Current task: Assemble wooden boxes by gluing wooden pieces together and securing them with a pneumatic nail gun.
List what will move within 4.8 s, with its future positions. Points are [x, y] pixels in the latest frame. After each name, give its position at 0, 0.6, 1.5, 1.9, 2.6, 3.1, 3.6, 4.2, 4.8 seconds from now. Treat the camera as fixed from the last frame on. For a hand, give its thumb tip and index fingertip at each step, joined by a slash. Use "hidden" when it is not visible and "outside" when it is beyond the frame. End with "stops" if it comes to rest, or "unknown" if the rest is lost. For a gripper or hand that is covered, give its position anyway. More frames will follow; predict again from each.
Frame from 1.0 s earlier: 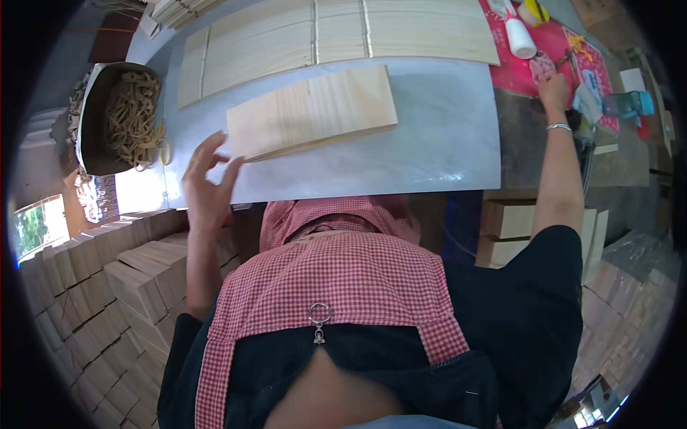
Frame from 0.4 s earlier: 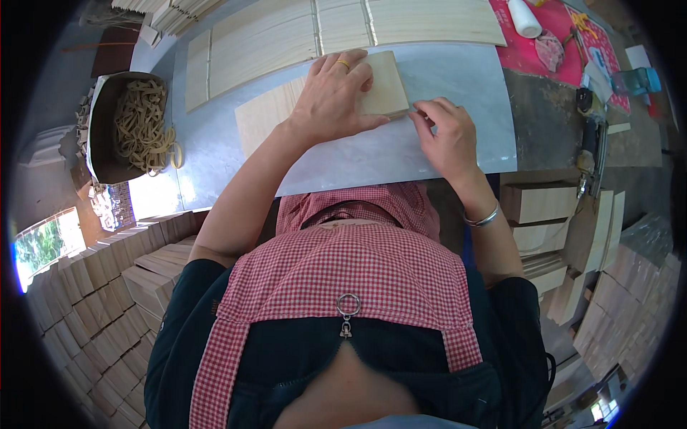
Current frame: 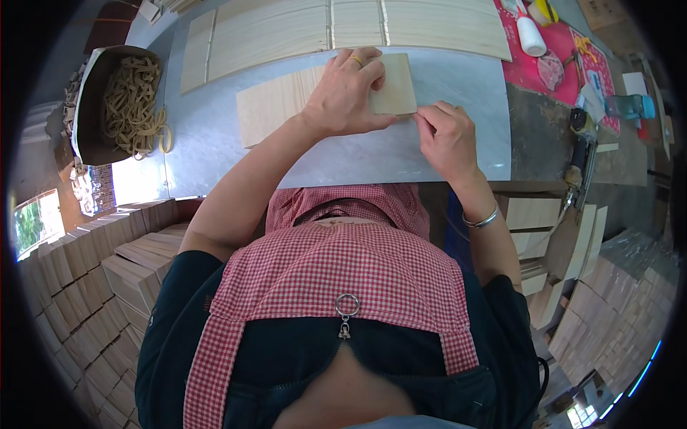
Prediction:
light wooden box: [324, 99] [325, 95] [330, 99] [333, 99] [339, 100] [336, 95] [355, 91] [355, 94] [350, 88]
yellow pneumatic nail gun: [581, 143] [581, 143] [582, 135] [467, 129] [442, 130] [435, 133] [382, 135] [380, 131] [287, 161]
left hand: [389, 112]/[374, 86] [384, 111]/[370, 86] [392, 110]/[378, 83] [392, 105]/[378, 82] [397, 108]/[389, 75] [284, 128]/[275, 100] [312, 129]/[305, 93] [314, 134]/[304, 101] [306, 146]/[288, 103]
right hand: [424, 118]/[422, 116] [486, 115]/[489, 120] [572, 148]/[574, 156] [484, 151]/[491, 138] [459, 155]/[468, 158] [455, 153]/[472, 148] [422, 154]/[438, 146] [416, 152]/[435, 148] [346, 178]/[362, 152]

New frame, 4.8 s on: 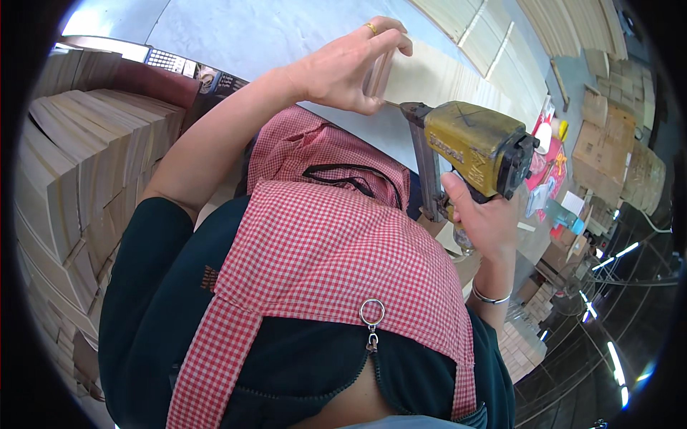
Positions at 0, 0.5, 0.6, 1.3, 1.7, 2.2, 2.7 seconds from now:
light wooden box: [445, 86] [449, 88] [449, 87] [373, 53] [381, 53] [345, 29] [332, 19]
yellow pneumatic nail gun: [467, 150] [464, 157] [463, 156] [476, 161] [466, 195] [451, 131] [450, 139]
left hand: [369, 95]/[404, 53] [376, 101]/[412, 54] [376, 101]/[414, 53] [347, 113]/[346, 95] outside outside outside
right hand: [447, 174]/[461, 160] [435, 180]/[450, 162] [434, 181]/[447, 166] [460, 183]/[476, 165] [452, 214]/[470, 191] [436, 161]/[452, 145] [437, 173]/[455, 158]

